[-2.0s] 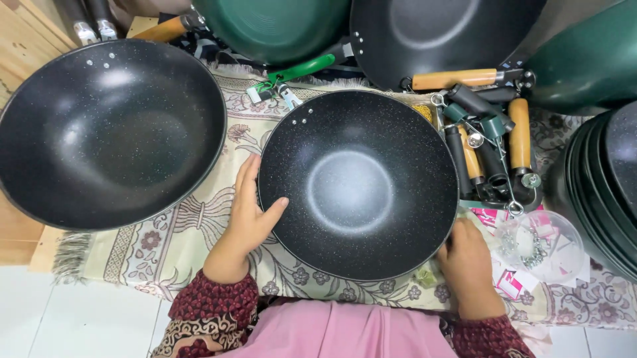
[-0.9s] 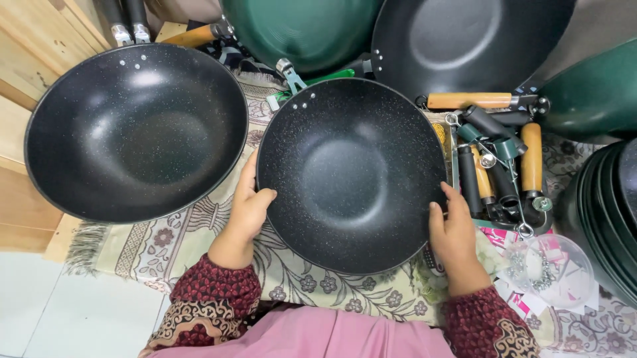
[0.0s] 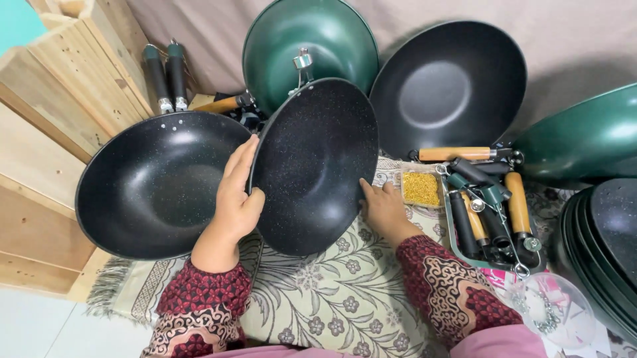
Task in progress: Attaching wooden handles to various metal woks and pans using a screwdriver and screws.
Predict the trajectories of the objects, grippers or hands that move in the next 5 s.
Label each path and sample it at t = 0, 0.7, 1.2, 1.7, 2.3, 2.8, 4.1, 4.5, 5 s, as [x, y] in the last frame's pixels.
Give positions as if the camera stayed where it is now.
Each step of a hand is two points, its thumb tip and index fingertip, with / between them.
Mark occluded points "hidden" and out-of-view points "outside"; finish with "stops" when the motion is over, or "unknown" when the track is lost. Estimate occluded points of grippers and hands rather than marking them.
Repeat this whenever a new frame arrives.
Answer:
green wok with black speckled interior and metal bracket: [314, 166] [367, 172] [399, 251] [361, 216] [345, 202] [344, 197] [346, 187] stops
left hand: [251, 190]/[256, 141] [338, 239]/[373, 213] [410, 334]/[437, 325] [361, 286]/[386, 279] [356, 256]/[375, 246] [383, 238]/[410, 224] [378, 233]/[412, 210] [375, 243]/[407, 215] [380, 241]/[409, 215]
right hand: [363, 201]/[362, 180] [473, 199]/[494, 156] [509, 282]/[513, 255] [443, 248]/[453, 223] [402, 254]/[420, 228] [401, 263]/[418, 224] [457, 235]/[461, 226] [473, 219]/[479, 208] [486, 205]/[501, 185]

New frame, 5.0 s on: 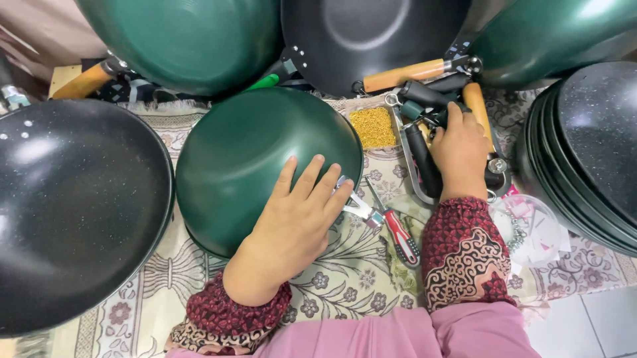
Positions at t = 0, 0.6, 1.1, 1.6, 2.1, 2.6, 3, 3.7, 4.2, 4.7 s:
black cylindrical handle: [423, 161] [423, 161] [423, 161] [423, 161] [423, 161] [423, 161] [420, 153] [467, 173] [428, 202] [429, 204]
green end cap with long ring screw: hidden hidden [473, 108] [481, 109] [443, 102] stops
left hand: [323, 222]/[348, 186] [328, 215]/[351, 194] [333, 193]/[359, 178] [337, 196]/[358, 180] [332, 197]/[357, 182] [327, 201]/[356, 184] [325, 203]/[356, 185] [322, 204]/[355, 187] [325, 206]/[357, 187] [354, 198]/[366, 184]
right hand: [440, 131]/[453, 104] [460, 131]/[465, 97] [469, 124]/[489, 94] [474, 123]/[500, 96] [437, 122]/[452, 95] [421, 176]/[426, 158] [424, 181]/[435, 147] [426, 200]/[444, 162] [370, 208]/[390, 191] [370, 205]/[386, 191]

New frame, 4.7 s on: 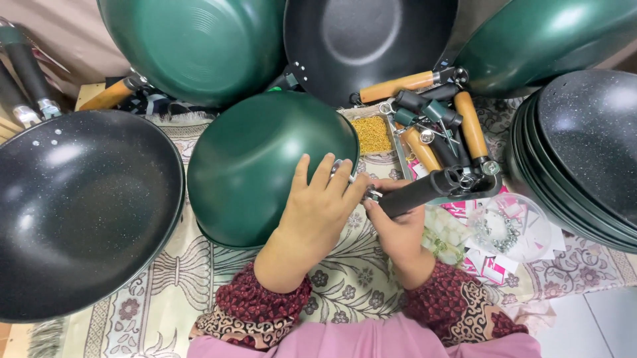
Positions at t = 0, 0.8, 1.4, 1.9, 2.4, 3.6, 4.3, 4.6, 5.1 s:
black cylindrical handle: [417, 193] [425, 203] [392, 223] [371, 230] [366, 232] [346, 240] [342, 231] stops
left hand: [351, 193]/[361, 179] [358, 197]/[363, 199] [353, 198]/[358, 205] [350, 201]/[357, 208] [347, 201]/[353, 212] [350, 203]/[356, 211] [351, 204]/[358, 207] [351, 204]/[358, 206] [352, 204]/[356, 212]
right hand: [367, 201]/[381, 187] [403, 220]/[416, 201] [413, 241]/[427, 222] [411, 249]/[417, 229] [412, 253]/[420, 233] [409, 259]/[411, 236] [404, 248]/[413, 228] [404, 248]/[414, 228] [409, 253]/[416, 233]

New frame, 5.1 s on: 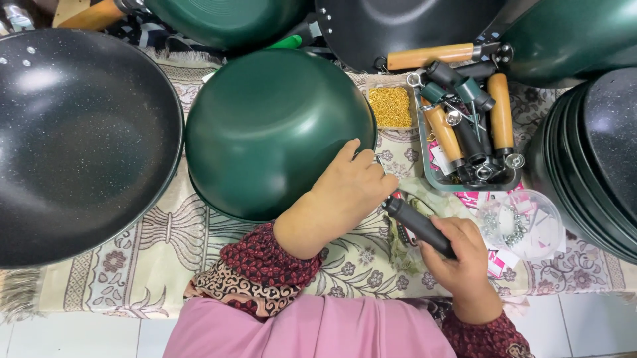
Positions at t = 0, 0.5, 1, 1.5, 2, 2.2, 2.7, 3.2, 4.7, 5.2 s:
green wok with black speckled interior and metal bracket: [280, 133] [278, 135] [279, 135] [280, 137] [287, 137] [291, 136] [304, 130] [296, 139] [267, 141] [266, 142]
black cylindrical handle: [419, 226] [413, 229] [408, 227] [401, 227] [409, 218] [425, 220] [470, 177] [452, 181] [448, 169] [448, 169]
left hand: [373, 180]/[377, 189] [367, 189]/[377, 189] [372, 190]/[378, 189] [374, 194]/[377, 196] [374, 198]/[386, 183] [402, 202]/[417, 192] [462, 176]/[460, 164] [429, 181]/[451, 161] [419, 167]/[432, 157] [423, 164]/[432, 158]
right hand: [423, 238]/[435, 219] [420, 243]/[430, 221] [415, 242]/[425, 220] [403, 240]/[414, 222] [416, 227]/[423, 213] [420, 224]/[429, 211] [464, 181]/[488, 172] [449, 188]/[468, 170] [493, 134]/[489, 126] [478, 121]/[480, 119]

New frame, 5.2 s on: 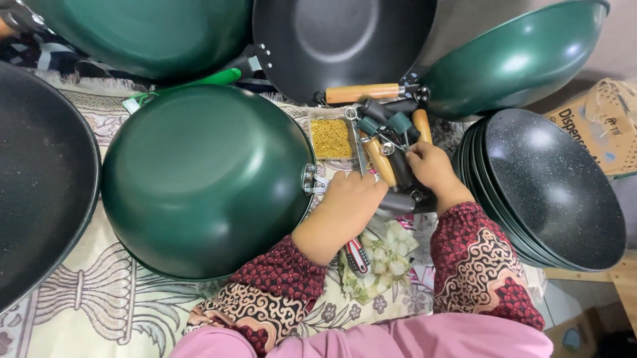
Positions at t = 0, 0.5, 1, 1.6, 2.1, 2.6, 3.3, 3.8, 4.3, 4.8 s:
black cylindrical handle: [390, 201] [391, 203] [393, 203] [393, 205] [393, 205] [396, 208] [397, 208] [396, 209] [398, 211] [361, 203]
green end cap with long ring screw: [399, 122] [467, 113] [479, 199] [427, 241] [412, 239] [484, 259] [465, 234] [438, 220] [440, 221] [443, 223]
left hand: [368, 196]/[375, 191] [369, 194]/[376, 192] [370, 196]/[376, 194] [362, 201]/[381, 192] [364, 201]/[380, 194] [364, 204]/[381, 197] [362, 202]/[384, 197] [358, 206]/[385, 197] [368, 204]/[386, 200] [421, 217]/[420, 211]
right hand: [409, 152]/[410, 150] [448, 143]/[446, 144] [462, 206]/[464, 204] [403, 247]/[444, 228] [397, 241]/[409, 226] [461, 257]/[472, 244] [444, 235]/[457, 218] [422, 224]/[431, 210] [418, 228]/[428, 205] [418, 232]/[430, 198]

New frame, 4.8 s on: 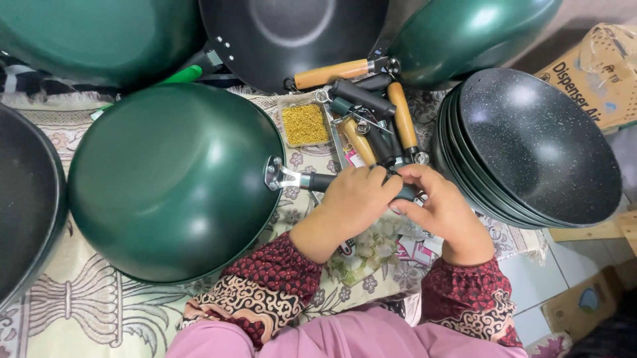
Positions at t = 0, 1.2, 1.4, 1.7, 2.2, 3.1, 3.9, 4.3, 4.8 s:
left hand: [392, 190]/[390, 183] [388, 199]/[389, 169] stops
right hand: [390, 205]/[398, 170] [425, 197]/[432, 184] [429, 189]/[431, 179] [419, 197]/[439, 174] [422, 187]/[426, 176] [426, 193]/[434, 175] [423, 180]/[422, 174] [421, 199]/[428, 189] [423, 185]/[424, 177]

